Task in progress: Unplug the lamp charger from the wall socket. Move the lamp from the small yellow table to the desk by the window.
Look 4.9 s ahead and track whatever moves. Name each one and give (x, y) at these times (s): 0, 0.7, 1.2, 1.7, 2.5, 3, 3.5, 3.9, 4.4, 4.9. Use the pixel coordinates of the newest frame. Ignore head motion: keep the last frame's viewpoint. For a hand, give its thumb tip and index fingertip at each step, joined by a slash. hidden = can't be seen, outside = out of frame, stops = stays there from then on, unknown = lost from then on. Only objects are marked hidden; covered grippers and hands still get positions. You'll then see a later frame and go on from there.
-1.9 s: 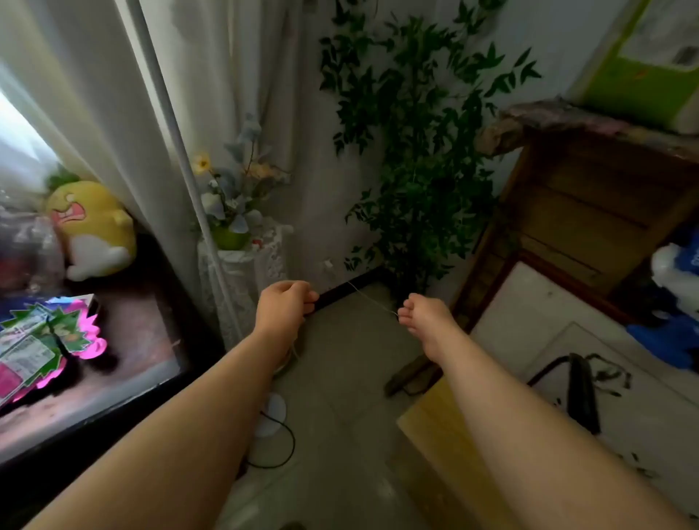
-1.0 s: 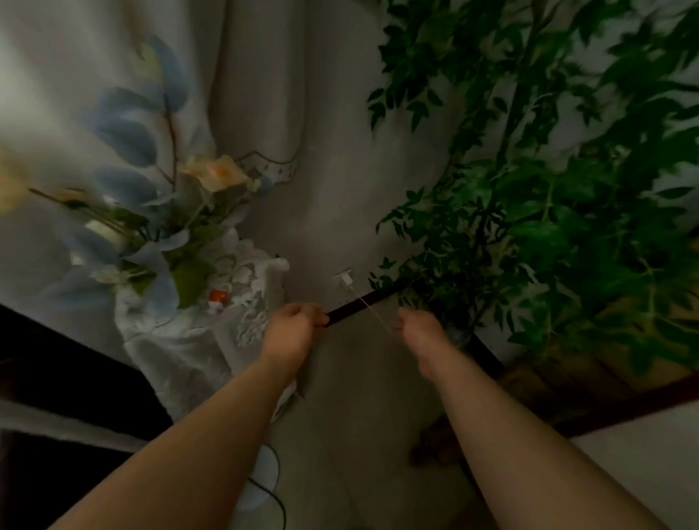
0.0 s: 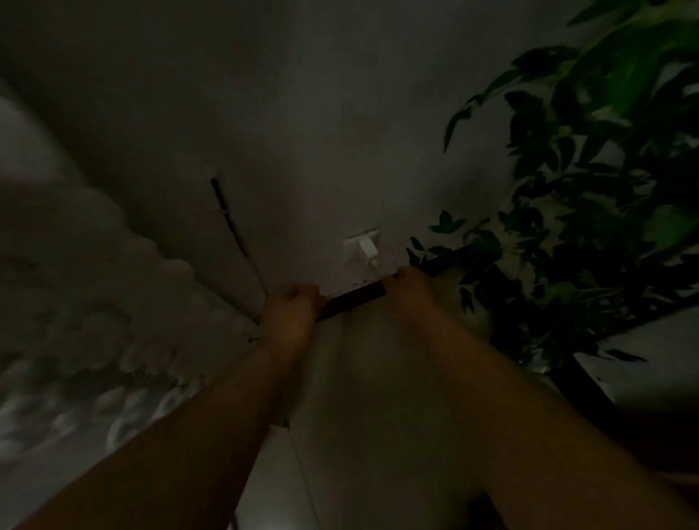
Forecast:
white charger with cable: (368, 249) (366, 246) (372, 264) (375, 326) (340, 420) outside hidden hidden hidden hidden
left hand: (317, 292)/(326, 293) (312, 282)/(321, 280) (323, 293)/(332, 296) (354, 339)/(365, 352) (358, 422)/(359, 422) outside unknown
right hand: (389, 277)/(390, 288) (362, 249)/(366, 253) (370, 271)/(374, 273) (375, 334)/(378, 336) outside/(380, 487) outside outside unknown

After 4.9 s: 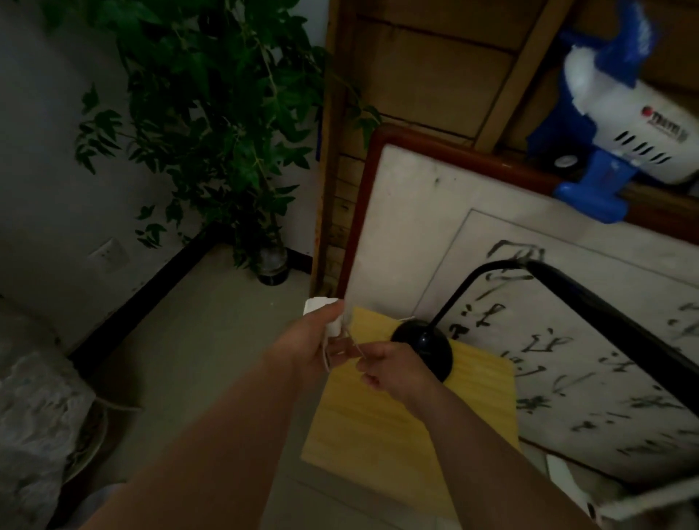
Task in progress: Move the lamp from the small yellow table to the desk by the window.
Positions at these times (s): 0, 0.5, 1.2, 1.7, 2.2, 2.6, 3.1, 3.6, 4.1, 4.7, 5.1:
white charger with cable: (323, 315) (370, 319) (374, 324) (372, 316) (384, 327) (391, 328) (396, 331) (393, 332) (389, 288) (353, 180) (259, 90)
black gooseneck desk lamp: (424, 348) (424, 348) (424, 348) (424, 348) (424, 355) (426, 356) (428, 357) (428, 361) (431, 326) (412, 251) (363, 211)
left hand: (341, 305)/(351, 310) (386, 314)/(388, 329) (396, 323)/(397, 336) (393, 322)/(379, 320) (407, 335)/(382, 330) (408, 343)/(388, 334) (413, 347)/(394, 334) (413, 350)/(391, 336) (417, 313)/(393, 295) (396, 214)/(350, 192) (334, 142)/(270, 137)
right hand: (361, 365)/(350, 355) (394, 345)/(393, 337) (378, 350)/(384, 362) (428, 337)/(433, 338) (427, 330)/(441, 342) (424, 329)/(433, 340) (420, 333)/(434, 341) (423, 336)/(434, 343) (430, 283)/(447, 305) (414, 166)/(428, 230) (352, 96)/(404, 189)

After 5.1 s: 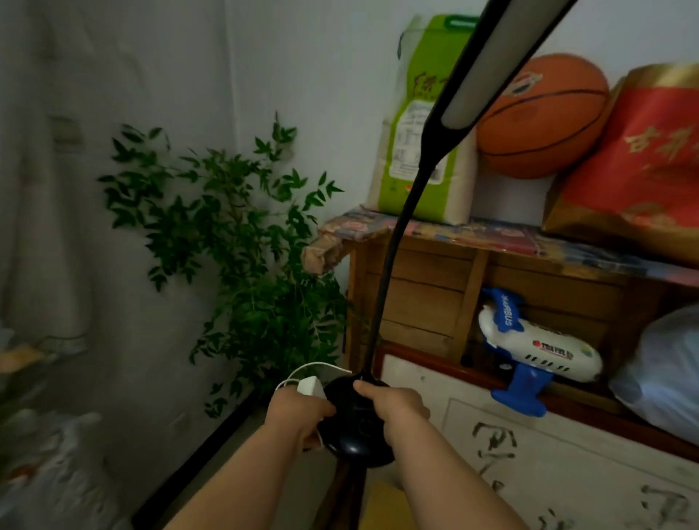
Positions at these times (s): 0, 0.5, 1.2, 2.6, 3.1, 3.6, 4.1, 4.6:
white charger with cable: (310, 388) (216, 416) outside hidden hidden hidden hidden hidden
black gooseneck desk lamp: (356, 422) (272, 452) outside hidden hidden hidden hidden hidden
left hand: (337, 413)/(312, 400) (251, 438)/(222, 426) outside unknown
right hand: (345, 382)/(378, 406) (261, 398)/(313, 418) (141, 507)/(248, 505) unknown

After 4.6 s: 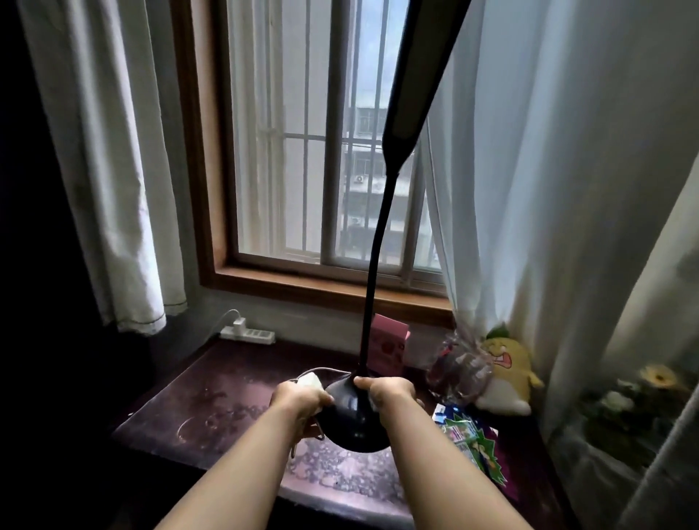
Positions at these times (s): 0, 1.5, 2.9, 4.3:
white charger with cable: (309, 382) (259, 319) (284, 342) (285, 345)
black gooseneck desk lamp: (354, 413) (290, 348) (308, 364) (309, 373)
left hand: (335, 406)/(326, 395) (270, 334)/(266, 328) (292, 350)/(290, 345) (294, 352)/(288, 350)
right hand: (340, 378)/(369, 406) (286, 324)/(308, 349) (305, 340)/(329, 358) (313, 351)/(334, 366)

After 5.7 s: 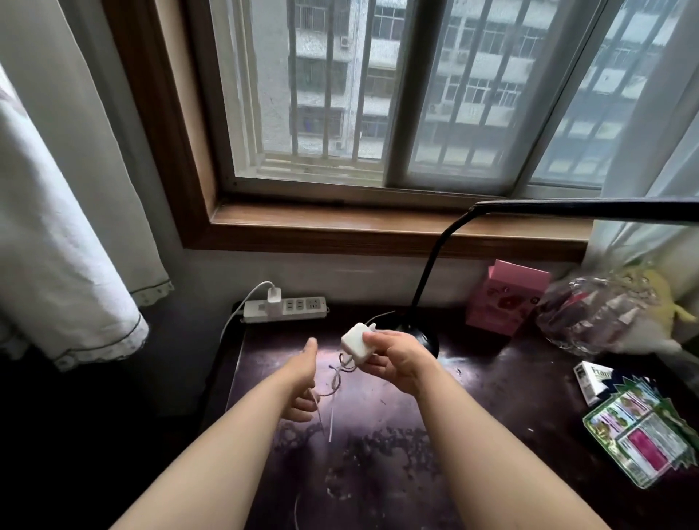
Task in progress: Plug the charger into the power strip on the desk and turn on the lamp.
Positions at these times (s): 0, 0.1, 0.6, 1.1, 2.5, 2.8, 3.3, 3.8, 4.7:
white charger with cable: (359, 342) (358, 339) (340, 308) (317, 318) (322, 296) (320, 296) (319, 294) stops
left hand: (316, 339)/(322, 383) (324, 353)/(315, 382) (317, 321)/(314, 359) (293, 308)/(308, 313) (263, 301)/(265, 303) (262, 304)/(263, 305) (260, 304)/(262, 307) (259, 304)/(261, 307) (267, 315)/(262, 316)
right hand: (360, 337)/(356, 336) (359, 334)/(355, 328) (338, 310)/(338, 309) (313, 320)/(309, 318) (313, 289)/(325, 299) (310, 288)/(321, 298) (304, 289)/(317, 298) (304, 296)/(315, 298) (302, 297)/(315, 300)

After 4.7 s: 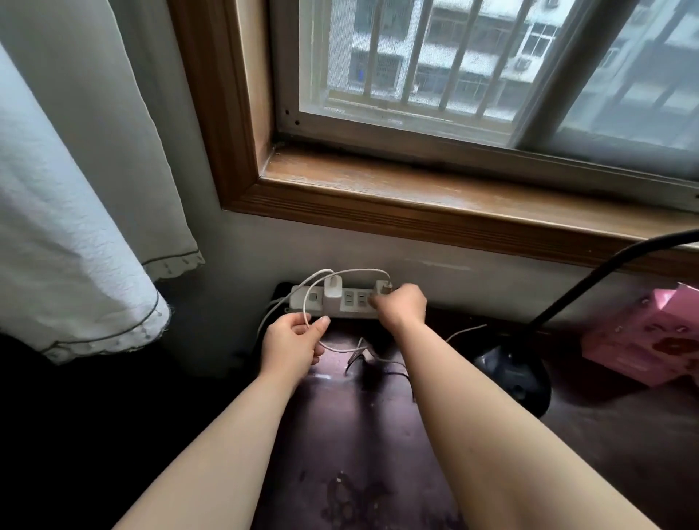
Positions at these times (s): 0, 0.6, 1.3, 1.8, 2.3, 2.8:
left hand: (325, 319)/(317, 316) (349, 342)/(306, 333) outside/(472, 492) outside/(482, 507) (476, 452)/(454, 428) (463, 435)/(444, 415)
right hand: (372, 295)/(386, 300) (433, 381)/(429, 383) outside/(580, 523) outside/(616, 496) (528, 442)/(520, 419) (527, 433)/(512, 407)

